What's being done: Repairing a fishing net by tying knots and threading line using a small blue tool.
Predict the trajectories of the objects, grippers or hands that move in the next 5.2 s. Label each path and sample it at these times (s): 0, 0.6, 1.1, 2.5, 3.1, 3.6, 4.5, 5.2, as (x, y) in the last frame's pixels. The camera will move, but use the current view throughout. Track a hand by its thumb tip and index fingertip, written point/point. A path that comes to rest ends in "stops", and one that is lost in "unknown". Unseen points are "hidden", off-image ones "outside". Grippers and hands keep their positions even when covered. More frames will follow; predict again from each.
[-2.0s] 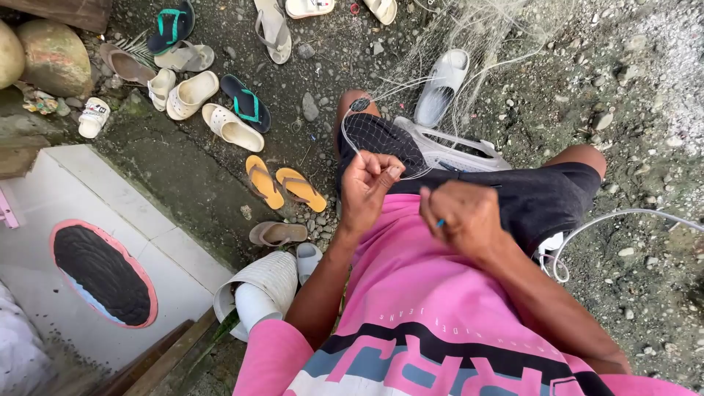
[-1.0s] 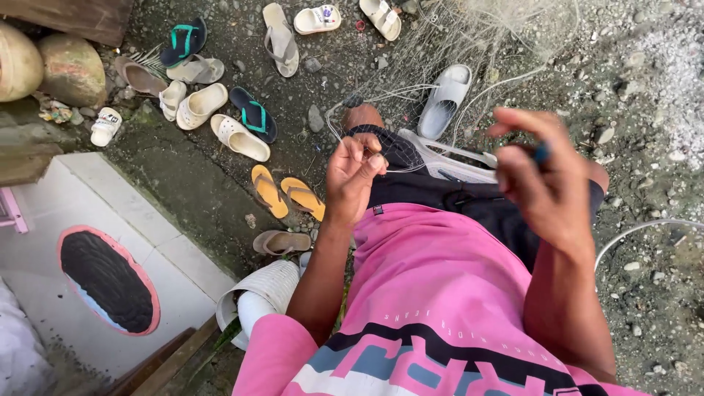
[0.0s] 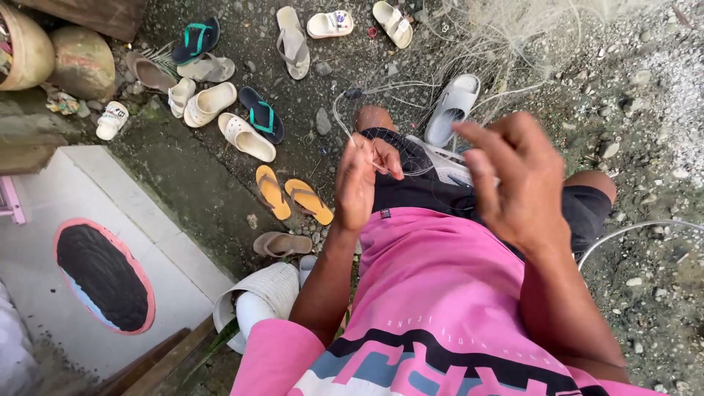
small blue netting needle: (404, 296) (412, 277) hidden (457, 249) (400, 276) (407, 240) (422, 167) (381, 107)
translucent white fishing net: (424, 82) (420, 88) (410, 104) (402, 119) (429, 104) (522, 90) (555, 75) (505, 60)
light grey plastic stool: (449, 168) (449, 168) (449, 168) (449, 168) (449, 168) (449, 168) (449, 168) (483, 181)
left hand: (360, 152)/(372, 164) (419, 214)/(377, 190) (384, 195)/(379, 203) (368, 201)/(359, 193) (386, 189)/(358, 188) (478, 221)/(467, 210) (455, 167)/(439, 174) (418, 95)/(403, 106)
right hand: (474, 155)/(461, 124) (412, 246)/(397, 246) (453, 200)/(441, 176) (433, 234)/(416, 217) (399, 266)/(379, 254) (458, 228)/(426, 195) (577, 306)/(548, 265) (468, 147)/(487, 146)

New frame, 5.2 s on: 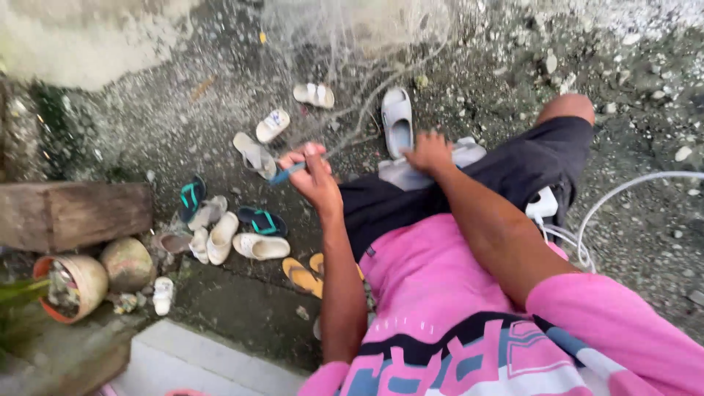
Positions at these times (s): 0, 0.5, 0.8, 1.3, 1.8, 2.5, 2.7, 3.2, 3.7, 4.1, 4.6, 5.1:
small blue netting needle: (288, 173) (303, 168) (305, 169) (308, 197) (265, 208) (276, 268) (299, 245) (318, 240) (314, 252) (333, 243) (323, 257) (352, 255)
translucent white fishing net: (347, 88) (334, 86) (334, 74) (336, 76) (321, 52) (308, 147) (335, 164) (359, 161) (344, 189) (370, 184) (373, 214) (371, 203)
light grey plastic stool: (429, 168) (421, 172) (423, 166) (437, 182) (445, 230) (431, 245) (441, 253) (445, 260) (437, 270) (434, 274) (441, 275) (439, 284)
blue-handled scissors: hidden hidden (439, 177) (460, 220) (460, 260) hidden hidden hidden hidden hidden hidden hidden
left hand: (307, 148)/(303, 161) (320, 150)/(316, 159) (321, 153)/(317, 162) (329, 180)/(323, 188) (291, 182)/(282, 194) (294, 239)/(290, 250) (322, 220)/(313, 231) (336, 222)/(330, 228) (336, 236)/(332, 238) (358, 228)/(347, 231) (348, 243)/(339, 242) (382, 243)/(372, 240)
right hand: (401, 151)/(419, 140) (411, 192)/(417, 163) (409, 192)/(413, 171) (435, 230)/(429, 214) (443, 272)/(436, 259) (429, 282)/(420, 248) (432, 284)/(412, 248) (437, 273)/(417, 261) (433, 278)/(419, 270) (435, 280)/(426, 271) (433, 278)/(429, 273) (379, 331)/(389, 315)

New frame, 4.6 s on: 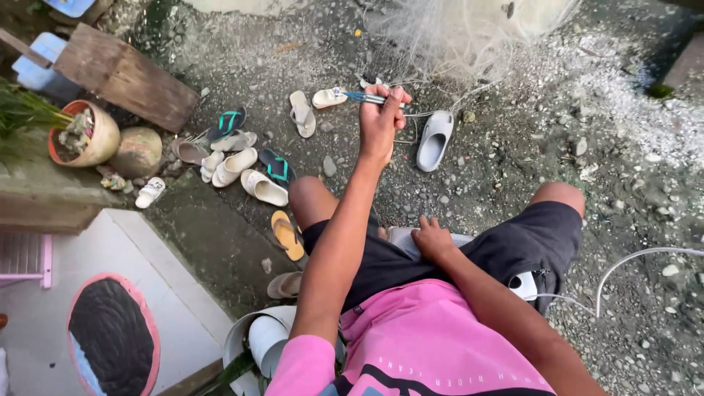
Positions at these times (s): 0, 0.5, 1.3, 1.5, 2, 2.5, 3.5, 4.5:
small blue netting needle: (368, 98) (390, 112) (548, 85) (493, 126) hidden hidden (591, 162) (484, 134)
translucent white fishing net: (429, 72) (430, 65) (402, 76) (395, 77) (385, 82) (383, 88) (414, 78) (429, 58)
light grey plastic stool: (427, 243) (430, 224) stops
left hand: (397, 88)/(386, 94) (421, 107)/(411, 110) (387, 114)/(385, 114) (380, 109)/(380, 110) (383, 114)/(362, 115) (384, 111)/(363, 117) (408, 116)/(381, 119) (424, 118)/(406, 124)
right hand: (419, 241)/(416, 237) (396, 143)/(414, 124) (525, 92)/(532, 83) (468, 146)/(485, 125) (592, 125)/(593, 143) (583, 170)/(581, 161) (568, 173)/(552, 172) (491, 142)/(479, 131)

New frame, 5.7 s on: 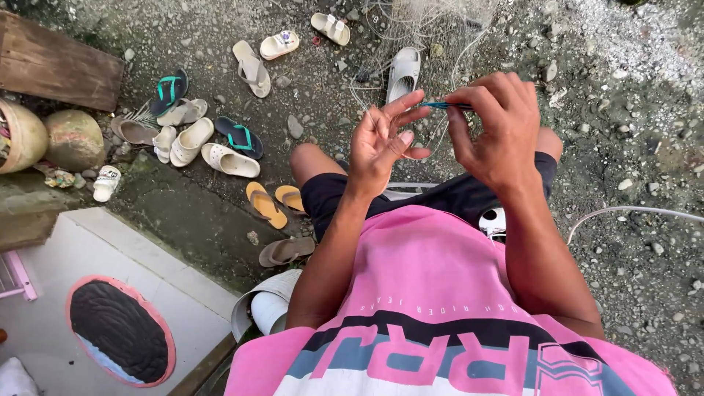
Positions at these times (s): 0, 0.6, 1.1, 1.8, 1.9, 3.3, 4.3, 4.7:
small blue netting needle: (444, 106) (436, 99) (417, 95) (453, 247) (429, 248) (414, 125) (334, 244) (322, 255)
translucent white fishing net: (401, 61) (393, 53) (401, 36) (391, 45) (392, 43) (390, 40) (389, 49) (389, 49)
left hand: (410, 134)/(387, 134) (410, 126)/(387, 126) (412, 121)/(389, 122) (405, 115)/(372, 113) (411, 116)/(374, 113) (370, 103)/(373, 114) (415, 105)/(379, 111) (411, 104)/(379, 114)
right hand: (449, 103)/(450, 99) (442, 98)/(444, 94) (416, 105)/(411, 75) (433, 252)/(438, 241) (430, 250)/(413, 245) (381, 158)/(385, 142) (348, 225)/(318, 214) (323, 230)/(293, 218)

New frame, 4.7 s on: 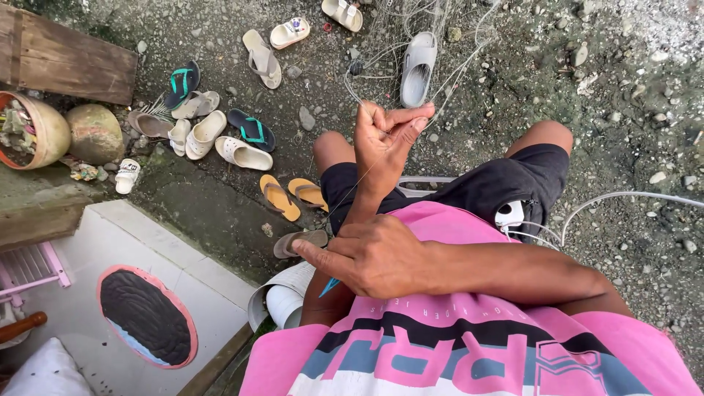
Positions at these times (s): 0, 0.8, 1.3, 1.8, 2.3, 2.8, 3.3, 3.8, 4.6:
small blue netting needle: (330, 286) (394, 271) (513, 123) (509, 97) (434, 300) (429, 195) (424, 107) (418, 103) (422, 95)
translucent white fishing net: (401, 61) (424, 68) (395, 51) (395, 47) (400, 53) (397, 47) (405, 31) (418, 32) (415, 27)
left hand: (424, 119)/(391, 129) (404, 107)/(412, 113) (382, 109)/(383, 98) (389, 113)/(373, 123) (401, 123)/(373, 130) (392, 113)/(365, 126) (393, 100)/(369, 119) (393, 97)/(374, 117) (401, 102)/(386, 126)
right hand: (331, 260)/(300, 246) (395, 255)/(374, 199) (487, 131)/(501, 94) (473, 123)/(514, 63) (442, 289)/(408, 286) (490, 212)/(467, 212) (429, 100)/(436, 92) (429, 98)/(429, 99) (430, 88)/(432, 82)

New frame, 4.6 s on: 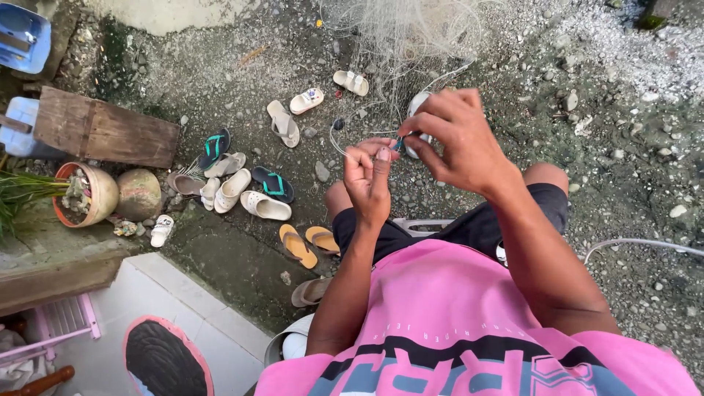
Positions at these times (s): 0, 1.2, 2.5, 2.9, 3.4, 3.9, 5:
small blue netting needle: (399, 143) (427, 268) (415, 169) (402, 178) (418, 171) (408, 175) (432, 181)
translucent white fishing net: (391, 93) (369, 120) (384, 134) (384, 132) (376, 131) (379, 119) (400, 133)
left hand: (385, 149)/(375, 169) (380, 163)/(356, 175) (382, 187)/(369, 182) (383, 184)/(374, 181) (356, 178)/(360, 175) (360, 176)/(366, 172) (379, 183)/(375, 183)
right hand: (405, 137)/(406, 133) (405, 259)/(397, 262) (410, 168)/(413, 161) (404, 173)/(406, 173) (390, 187)/(391, 182) (374, 180)/(372, 183) (413, 186)/(413, 190)

